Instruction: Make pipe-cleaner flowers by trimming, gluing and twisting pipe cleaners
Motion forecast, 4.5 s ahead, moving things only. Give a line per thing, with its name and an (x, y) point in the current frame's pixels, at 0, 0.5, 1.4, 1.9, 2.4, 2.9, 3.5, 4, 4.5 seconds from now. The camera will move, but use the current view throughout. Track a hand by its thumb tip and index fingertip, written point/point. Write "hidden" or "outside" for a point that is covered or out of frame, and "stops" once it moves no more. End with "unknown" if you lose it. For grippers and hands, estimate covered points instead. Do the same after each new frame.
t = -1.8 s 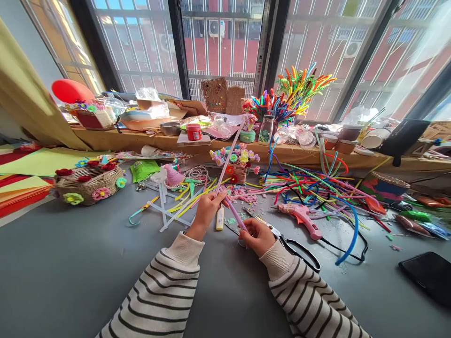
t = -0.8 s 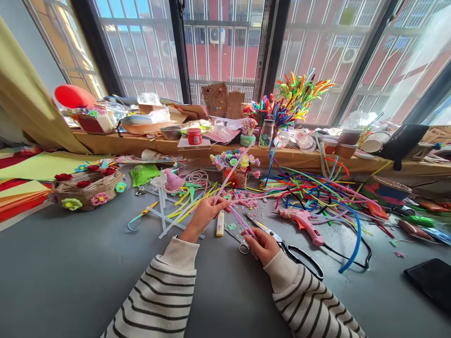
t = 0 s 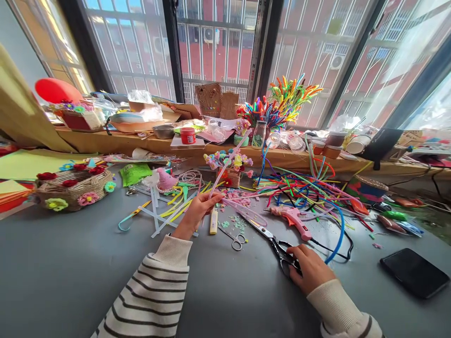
large black-handled scissors: (275, 244) (282, 254) (255, 227) (263, 219) (276, 214) (274, 216) (278, 213) (276, 212) (274, 213)
pink pipe cleaner: (227, 163) (217, 159) (184, 152) (189, 153) (255, 183) (247, 172) (257, 186) (225, 173) (241, 172)
folded purple pipe cleaner: (245, 210) (238, 192) (226, 181) (234, 185) (249, 202) (249, 198) (250, 195) (246, 191) (245, 194)
left hand: (222, 198)/(224, 197) (218, 196)/(219, 193) (204, 189)/(203, 192) (212, 192)/(212, 194) (232, 210)/(231, 218) (230, 206)/(230, 209) (229, 206)/(228, 211) (224, 201)/(224, 206) (225, 204)/(224, 210)
right hand: (294, 266)/(286, 255) (289, 269)/(290, 275) (268, 252)/(252, 255) (281, 238)/(260, 246) (298, 231)/(274, 237) (300, 233)/(268, 235) (307, 231)/(275, 236) (297, 236)/(276, 239) (300, 235)/(274, 232)

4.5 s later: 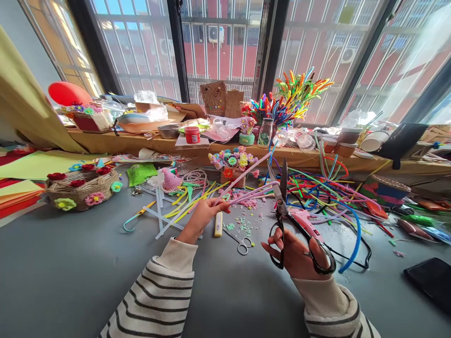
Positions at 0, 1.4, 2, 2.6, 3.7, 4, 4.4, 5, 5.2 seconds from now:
large black-handled scissors: (283, 216) (277, 212) (282, 217) (293, 227) (297, 250) stops
pink pipe cleaner: (247, 172) (230, 174) (232, 178) (218, 164) (264, 193) (248, 171) (280, 222) (288, 214) (258, 222)
folded purple pipe cleaner: (252, 194) (248, 192) (251, 194) (245, 187) (270, 223) (275, 244) (266, 248) stops
left hand: (230, 205)/(229, 211) (228, 204)/(228, 210) (229, 206)/(228, 212) (221, 195)/(221, 200) (236, 211)/(235, 221) (226, 197)/(226, 212) (242, 225)/(237, 240) (236, 214)/(235, 210) (240, 214)/(240, 207)
right hand: (313, 241)/(283, 237) (306, 237)/(278, 234) (300, 235)/(281, 241) (288, 241)/(296, 253) (270, 215)/(263, 227) (260, 229)/(272, 252) (274, 219)/(262, 215) (270, 220)/(256, 226) (250, 235)/(244, 246)

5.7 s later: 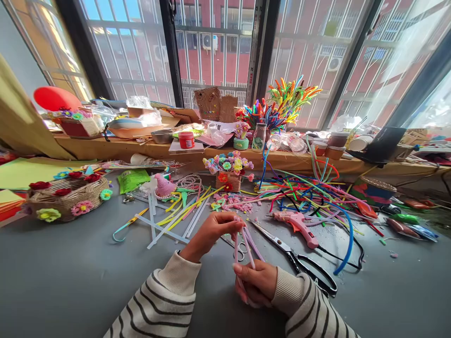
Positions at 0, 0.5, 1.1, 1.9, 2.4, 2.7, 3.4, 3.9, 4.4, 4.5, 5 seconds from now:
large black-handled scissors: (291, 253) (291, 253) (291, 253) (291, 253) (292, 255) (290, 257) (274, 236) (265, 235) (272, 236) (271, 235) (278, 231)
pink pipe cleaner: (245, 255) (243, 253) (244, 235) (243, 220) (237, 193) (240, 196) (234, 189) (238, 188) (243, 191) (244, 191) (253, 207)
left hand: (243, 224)/(244, 230) (238, 217)/(241, 217) (242, 222)/(244, 225) (228, 209)/(226, 215) (218, 203)/(217, 201) (223, 207)/(221, 206) (220, 205)/(220, 205) (223, 205)/(224, 209) (226, 207)/(227, 209) (228, 209)/(228, 210) (238, 227)/(239, 229)
right hand: (235, 261)/(244, 302) (256, 231)/(238, 247) (249, 234)/(244, 263) (264, 225)/(265, 242) (314, 276)/(304, 265) (317, 289)/(306, 274) (283, 269)/(276, 272) (289, 260)/(268, 275) (299, 262)/(274, 275) (298, 261)/(273, 274) (308, 260)/(278, 270)

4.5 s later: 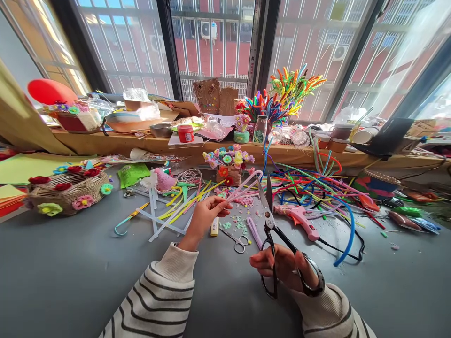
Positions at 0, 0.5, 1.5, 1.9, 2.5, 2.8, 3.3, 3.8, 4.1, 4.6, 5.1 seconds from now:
large black-handled scissors: (271, 228) (279, 224) (280, 224) (276, 224) (290, 228) (300, 239) (319, 259) stops
pink pipe cleaner: (245, 185) (254, 201) (257, 207) (254, 207) (257, 207) (241, 189) (246, 189) (256, 203) (253, 214) (248, 217) (243, 211)
left hand: (228, 202)/(228, 204) (239, 221)/(239, 222) (237, 224)/(239, 227) (235, 223)/(240, 227) (233, 220)/(237, 223) (227, 209)/(226, 210) (229, 204)/(230, 209) (234, 210)/(235, 215) (225, 207)/(223, 213) (240, 220)/(242, 221) (237, 215)/(238, 212)
right hand: (299, 254)/(273, 266) (308, 252)/(278, 262) (310, 263)/(271, 259) (302, 262)/(269, 251) (292, 248)/(297, 271) (298, 260)/(308, 265) (323, 254)/(322, 254) (262, 207)/(260, 211) (263, 209)/(262, 213) (258, 211)/(256, 213) (253, 213)/(252, 212)

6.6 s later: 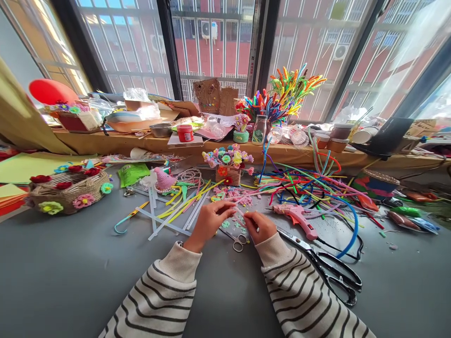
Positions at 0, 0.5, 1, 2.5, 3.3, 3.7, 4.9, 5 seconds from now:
pink pipe cleaner: (240, 212) (239, 213) (237, 218) (238, 216) (230, 206) (230, 204) (240, 211) (240, 211)
left hand: (236, 211)/(236, 207) (235, 211)/(236, 207) (234, 211)/(235, 212) (232, 209)/(230, 217) (222, 205)/(223, 208) (219, 210)/(217, 211) (237, 214)/(238, 209) (237, 213)/(238, 208)

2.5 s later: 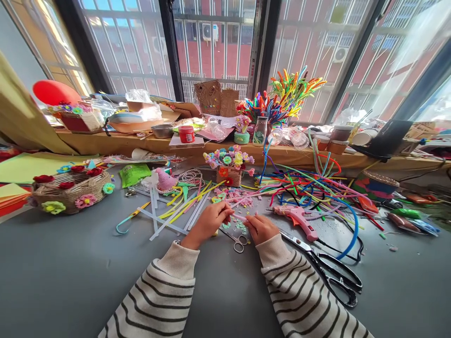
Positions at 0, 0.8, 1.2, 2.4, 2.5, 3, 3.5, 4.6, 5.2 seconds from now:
pink pipe cleaner: (239, 217) (231, 207) (231, 205) (241, 212) (241, 212) (241, 211) (238, 217) (240, 229) (239, 227)
left hand: (233, 210)/(231, 217) (223, 205)/(224, 209) (220, 210)/(218, 212) (238, 215)/(239, 210) (238, 214)/(239, 208) (237, 213)/(237, 207) (237, 213)/(236, 212) (240, 218)/(240, 219) (238, 217)/(240, 206)

